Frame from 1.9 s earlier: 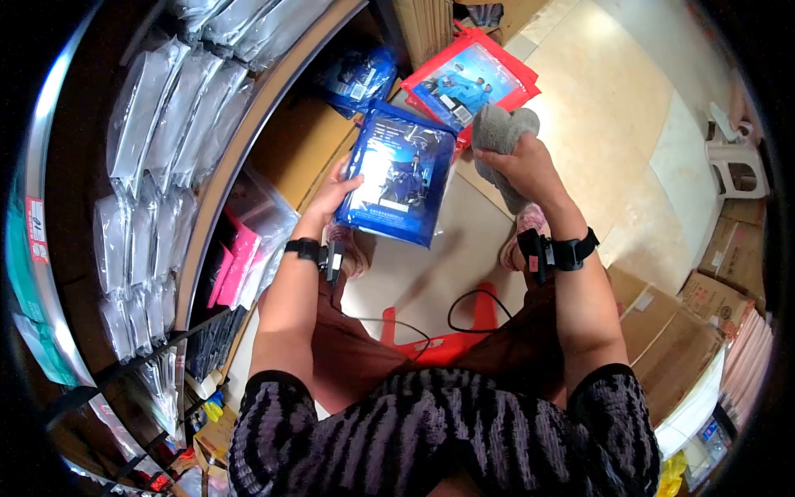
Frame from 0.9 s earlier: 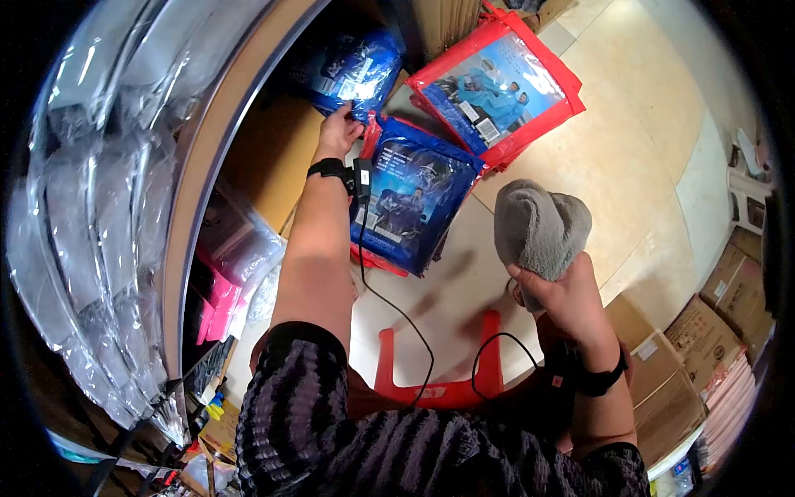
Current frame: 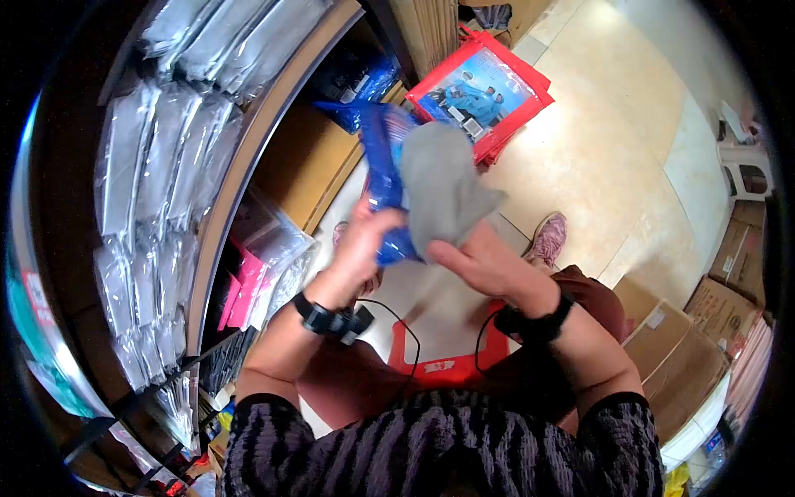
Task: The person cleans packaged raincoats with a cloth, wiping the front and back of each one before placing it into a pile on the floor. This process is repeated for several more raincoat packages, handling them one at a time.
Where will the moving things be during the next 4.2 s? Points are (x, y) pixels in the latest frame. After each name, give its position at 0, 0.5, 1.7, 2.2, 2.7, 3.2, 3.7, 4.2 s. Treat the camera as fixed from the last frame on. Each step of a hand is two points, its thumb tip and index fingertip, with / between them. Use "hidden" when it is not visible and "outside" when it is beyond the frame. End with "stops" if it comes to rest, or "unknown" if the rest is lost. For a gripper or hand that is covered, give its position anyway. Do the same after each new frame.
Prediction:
gray cleaning cloth: (441, 184) (515, 208) (449, 144) (518, 155) (527, 200) (508, 193) (448, 222) (521, 147)
blue raincoat package: (388, 174) (472, 299) (431, 287) (423, 305) (395, 283) (417, 211) (374, 200) (434, 253)
left hand: (401, 218)/(403, 189) (412, 288)/(425, 249) (452, 259)/(447, 218) (433, 270)/(432, 220) (375, 241)/(370, 193) (391, 195)/(352, 155) (388, 193)/(395, 172) (418, 244)/(426, 194)
right hand: (424, 258)/(429, 203) (509, 175)/(491, 174) (484, 150)/(482, 131) (520, 142)/(502, 137) (538, 161)/(496, 159) (472, 235)/(474, 190) (428, 271)/(430, 223) (490, 154)/(502, 145)

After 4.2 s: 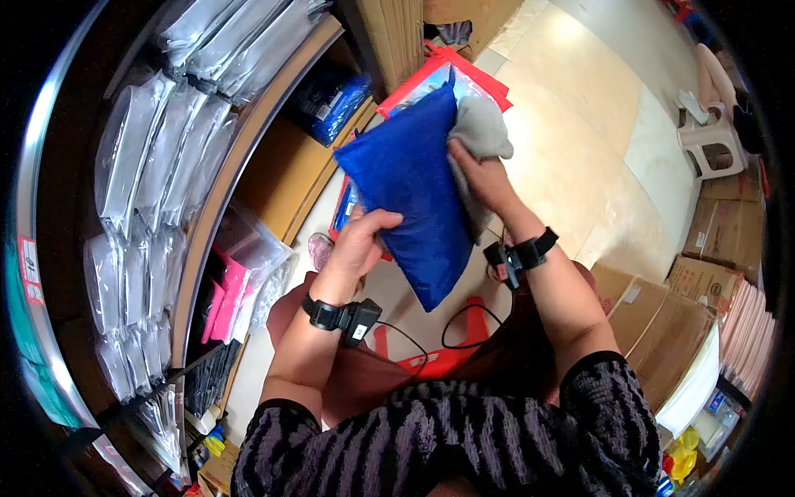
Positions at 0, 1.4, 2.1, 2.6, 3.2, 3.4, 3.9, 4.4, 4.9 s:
gray cleaning cloth: (479, 137) (406, 202) (462, 198) (434, 185) (480, 165) (488, 165) (525, 136) (478, 145) (461, 141)
blue raincoat package: (412, 186) (352, 178) (367, 205) (403, 212) (418, 208) (415, 204) (445, 104) (439, 89) (439, 89)
left hand: (396, 219)/(400, 178) (357, 191)/(366, 180) (326, 196)/(339, 188) (429, 245)/(408, 205) (375, 223)/(377, 213) (376, 227)/(381, 210) (406, 105)/(391, 81) (328, 132)/(324, 133) (322, 114)/(322, 116)
right hand: (453, 143)/(464, 138) (431, 230)/(417, 203) (475, 213)/(470, 191) (403, 216)/(402, 211) (464, 176)/(450, 178) (468, 173)/(461, 173) (519, 133)/(517, 127) (478, 156)/(481, 142) (461, 153)/(463, 141)

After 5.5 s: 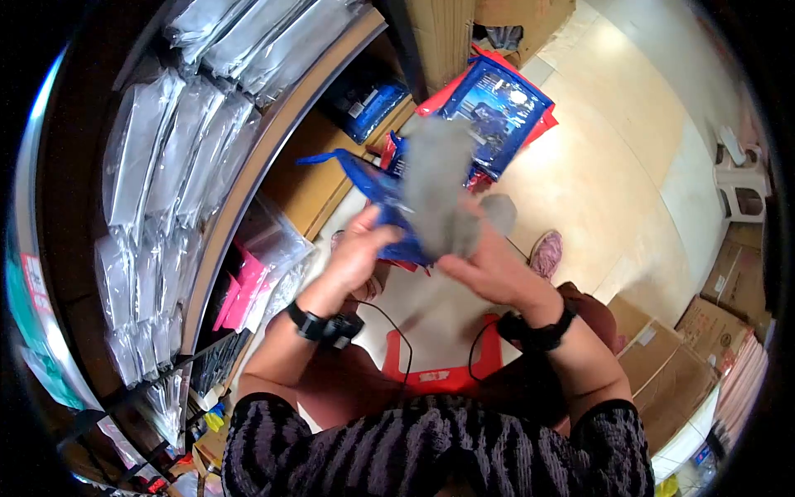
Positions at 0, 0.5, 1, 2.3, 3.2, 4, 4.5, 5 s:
gray cleaning cloth: (441, 184) (501, 229) (574, 134) (498, 162) (550, 151) (510, 180) (556, 150) (552, 157)
blue raincoat package: (388, 205) (464, 258) (457, 207) (418, 237) (485, 265) (490, 290) (499, 253) (452, 218)
left hand: (399, 230)/(406, 207) (442, 311)/(459, 280) (390, 259)/(404, 206) (368, 207)/(377, 177) (430, 199)/(439, 183) (461, 235)/(449, 204) (497, 335)/(513, 255) (440, 242)/(430, 191)
right hand: (437, 255)/(443, 208) (501, 213)/(474, 217) (546, 184)/(553, 142) (487, 202)/(481, 173) (595, 191)/(499, 163) (488, 233)/(480, 184) (534, 169)/(528, 155) (518, 191)/(521, 172)

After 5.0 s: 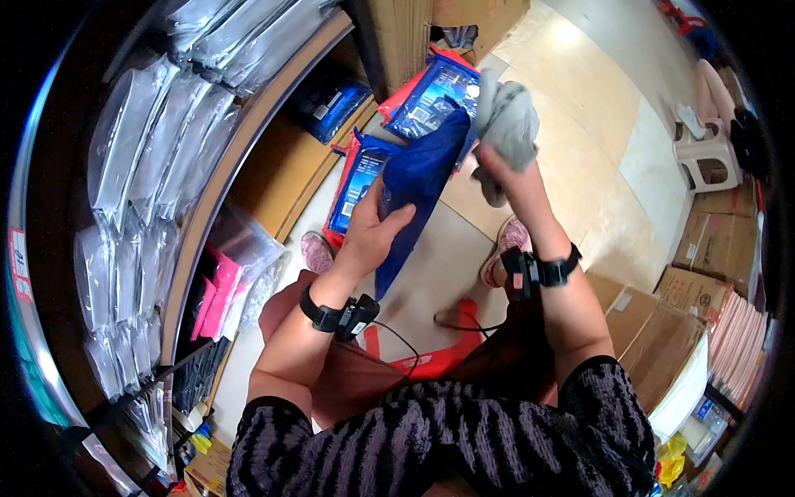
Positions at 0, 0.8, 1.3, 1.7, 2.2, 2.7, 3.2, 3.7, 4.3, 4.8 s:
gray cleaning cloth: (506, 124) (484, 139) (525, 113) (395, 207) (476, 159) (429, 233) (419, 178) (489, 168) (520, 171) (527, 149)
blue raincoat package: (420, 186) (400, 202) (419, 177) (376, 139) (378, 163) (363, 165) (357, 163) (432, 200) (456, 168) (450, 104)
left hand: (411, 208)/(397, 165) (347, 172)/(360, 152) (376, 190)/(389, 173) (348, 168)/(385, 161) (318, 155)/(347, 146) (315, 161)/(336, 153) (357, 166)/(369, 159) (403, 195)/(393, 172) (401, 182)/(421, 182) (421, 101)/(424, 95)
right hand: (477, 155)/(479, 142) (473, 144)/(463, 136) (510, 114)/(505, 106) (406, 266)/(388, 204) (465, 153)/(452, 152) (417, 226)/(406, 214) (411, 236)/(417, 178) (465, 183)/(467, 162) (496, 164)/(494, 154) (515, 155)/(516, 140)

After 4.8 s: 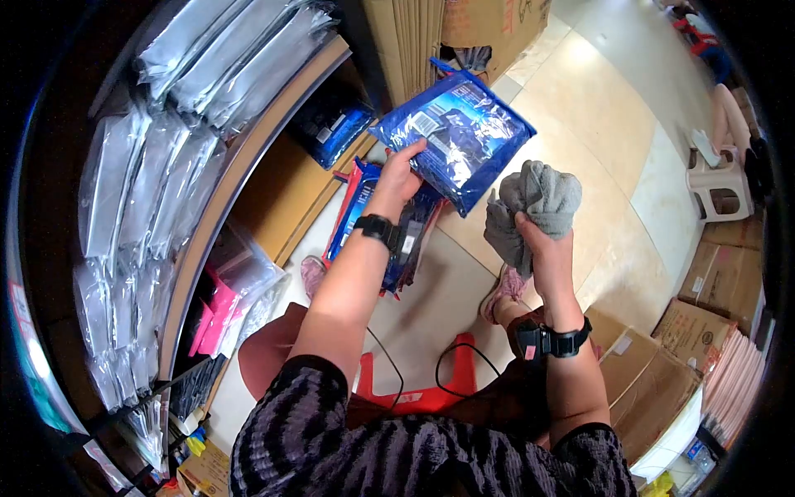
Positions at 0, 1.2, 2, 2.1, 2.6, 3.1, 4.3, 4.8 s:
gray cleaning cloth: (534, 209) (455, 203) (425, 211) (368, 261) (481, 228) (475, 228) (463, 187) (397, 249)
blue raincoat package: (456, 139) (453, 192) stops
navy raincoat package: (333, 127) (338, 123) (338, 198) (359, 199) (415, 279) (386, 276) (374, 262) (373, 249)
left hand: (423, 139)/(428, 130) (331, 145)/(330, 147) (334, 223)/(341, 211) (367, 263)/(370, 235) (398, 340)/(407, 287) (363, 274)/(367, 241) (337, 242)/(355, 221) (327, 225)/(365, 219)
right hand: (520, 217)/(523, 195) (452, 218)/(457, 197) (397, 267)/(403, 232) (376, 290)/(383, 242) (468, 215)/(461, 204) (507, 186)/(469, 183) (453, 209)/(454, 182) (408, 264)/(409, 220)

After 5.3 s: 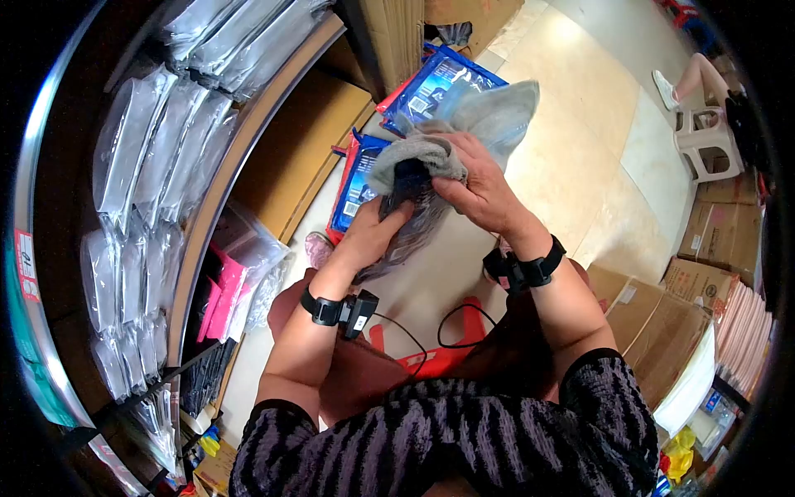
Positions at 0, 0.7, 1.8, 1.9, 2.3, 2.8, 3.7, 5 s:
gray cleaning cloth: (453, 139) (470, 173) (412, 215) (429, 198) (440, 166) (451, 180) (422, 172) (414, 246)
navy raincoat package: (404, 211) (389, 200) (370, 171) (379, 181) (421, 215) (392, 191) (367, 165) (374, 163)
left hand: (410, 207)/(409, 197) (337, 178)/(344, 166) (363, 174)/(364, 154) (373, 181)/(369, 151) (409, 212)/(408, 173) (360, 180)/(377, 169) (353, 171)/(375, 165) (361, 174)/(369, 165)
right hand: (434, 182)/(430, 144) (466, 146)/(439, 157) (396, 232)/(400, 216) (405, 198)/(408, 175) (442, 142)/(446, 110) (442, 158)/(434, 155) (415, 177)/(431, 153) (407, 220)/(397, 222)

